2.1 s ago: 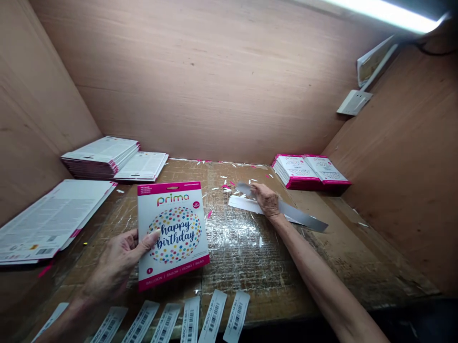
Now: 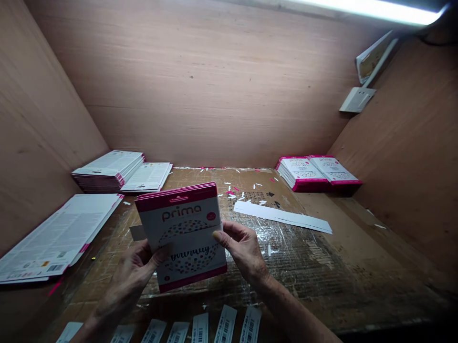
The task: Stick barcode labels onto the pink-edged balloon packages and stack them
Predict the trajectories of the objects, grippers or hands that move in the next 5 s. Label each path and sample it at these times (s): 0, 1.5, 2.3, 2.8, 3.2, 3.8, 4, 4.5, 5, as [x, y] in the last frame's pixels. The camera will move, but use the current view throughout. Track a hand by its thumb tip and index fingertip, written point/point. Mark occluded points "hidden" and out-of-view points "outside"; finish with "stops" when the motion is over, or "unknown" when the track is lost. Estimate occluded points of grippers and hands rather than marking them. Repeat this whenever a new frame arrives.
bundle of pink-edged balloon packages: [185, 238] [187, 239] [214, 249] [216, 238] [213, 249] [215, 253] [217, 253] [206, 251] [215, 251]
long white paper strip: [193, 238] [198, 237] [212, 250] [212, 239] [213, 255] [215, 259] [217, 257] [210, 260] [216, 257]
white barcode label: [250, 326] [250, 326] [250, 326] [250, 326] [250, 326] [250, 326] [250, 326] outside [224, 251]
left hand: [170, 247]/[174, 234] [172, 244]/[176, 238] [171, 249]/[185, 266] [156, 236]/[195, 234] [197, 249]/[209, 255] [204, 256]/[216, 255] [208, 258]/[218, 254] [199, 251]/[203, 251] [210, 253]/[214, 252]
right hand: [215, 235]/[212, 227] [222, 231]/[220, 228] [230, 245]/[221, 237] [225, 238]/[222, 236] [223, 252]/[220, 246] [226, 261]/[219, 244] [224, 263]/[219, 246] [262, 326]/[270, 331] [234, 252]/[241, 256]

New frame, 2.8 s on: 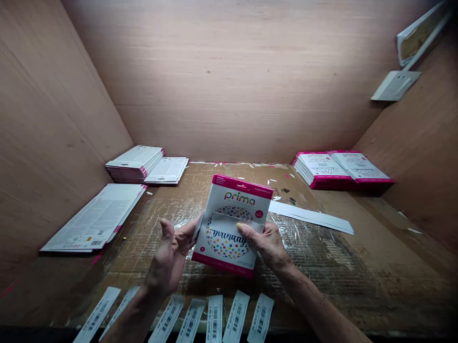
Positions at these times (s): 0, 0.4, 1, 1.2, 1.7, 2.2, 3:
bundle of pink-edged balloon packages: [231, 226] [234, 236] [239, 243] [240, 244] [236, 251] [239, 246] [231, 239]
long white paper strip: [229, 225] [227, 240] [228, 242] [230, 240] [222, 238] [229, 238] [225, 233]
white barcode label: [260, 318] [260, 318] [260, 318] [260, 318] [263, 325] [239, 238] [228, 230]
left hand: [179, 219]/[212, 221] [213, 234]/[224, 241] [221, 241]/[231, 241] [224, 243]/[232, 241] [216, 236]/[219, 237] [226, 238]/[229, 239] [224, 233]/[226, 237]
right hand: [239, 227]/[236, 225] [238, 240]/[235, 234] [241, 247]/[234, 232] [239, 249]/[233, 234] [274, 311]/[281, 316] [249, 239]/[255, 244] [238, 230]/[246, 238]

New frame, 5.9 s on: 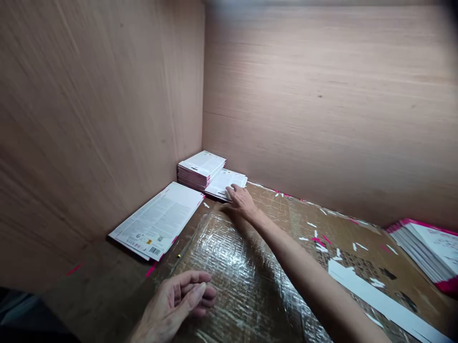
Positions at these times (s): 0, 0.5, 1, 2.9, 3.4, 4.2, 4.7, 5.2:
bundle of pink-edged balloon packages: [226, 184] [238, 178] [316, 306] [247, 298] [341, 329] [331, 339] outside [335, 329]
long white paper strip: [390, 305] [390, 305] [390, 305] [390, 305] [390, 305] outside [342, 324] [323, 312]
left hand: [208, 280]/[210, 279] [200, 267]/[205, 263] [278, 284]/[275, 260] [216, 315]/[214, 314] unknown
right hand: [223, 204]/[227, 191] [255, 191]/[250, 188] outside/[337, 239] [329, 260]/[265, 229] outside/[342, 312] [393, 269]/[381, 263] [340, 317]/[356, 339] [342, 318]/[340, 295]

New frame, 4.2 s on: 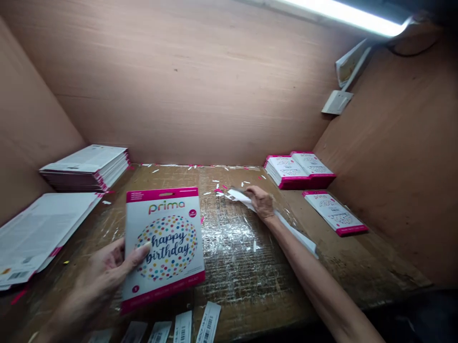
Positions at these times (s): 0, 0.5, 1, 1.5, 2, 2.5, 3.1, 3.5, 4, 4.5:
bundle of pink-edged balloon packages: [164, 248] [172, 244] [164, 240] [174, 239] [200, 237] [189, 243] [199, 243] [196, 254] [199, 256] [200, 254]
long white paper strip: [276, 214] [175, 236] [159, 236] [178, 240] [193, 242] [182, 244] [194, 249] [194, 257] [197, 258] [198, 256]
left hand: [158, 241]/[156, 239] [158, 243]/[166, 235] [151, 240]/[157, 232] [160, 245]/[161, 234] [156, 251]/[178, 257] [165, 232]/[170, 234] [179, 232]/[191, 229] [186, 244]/[194, 243] [194, 250]/[200, 245] [196, 241]/[196, 235]
right hand: [248, 192]/[245, 191] [182, 233]/[198, 239] [178, 232]/[184, 221] [200, 236]/[196, 235] [212, 243]/[207, 231] [199, 246]/[197, 242] [208, 249]/[205, 243] [206, 259]/[202, 250] [208, 261]/[202, 251] [215, 258]/[209, 247]

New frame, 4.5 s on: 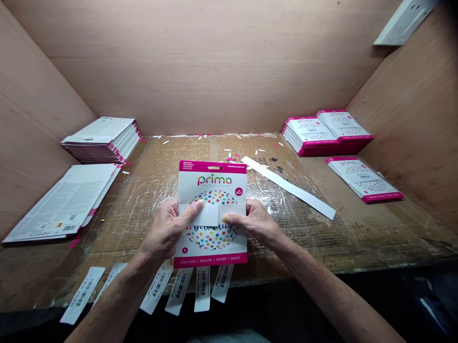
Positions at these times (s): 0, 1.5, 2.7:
bundle of pink-edged balloon packages: [212, 213] [201, 203] [251, 229]
long white paper strip: [210, 214] [199, 204] [252, 224]
white barcode label: [223, 282] [207, 202] [253, 213]
left hand: [208, 202]/[207, 197] [195, 195]/[195, 197] [260, 222]/[242, 205]
right hand: [227, 216]/[221, 209] [216, 197]/[225, 203] [290, 257]/[273, 239]

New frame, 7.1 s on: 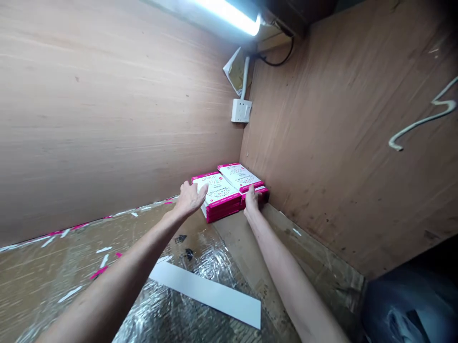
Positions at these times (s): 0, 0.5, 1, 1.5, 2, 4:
long white paper strip: [204, 291] [204, 291] [204, 291] [204, 291] [204, 291] [208, 273]
right hand: [244, 186]/[250, 183] [206, 200]/[212, 196] [53, 332]/[77, 299] unknown

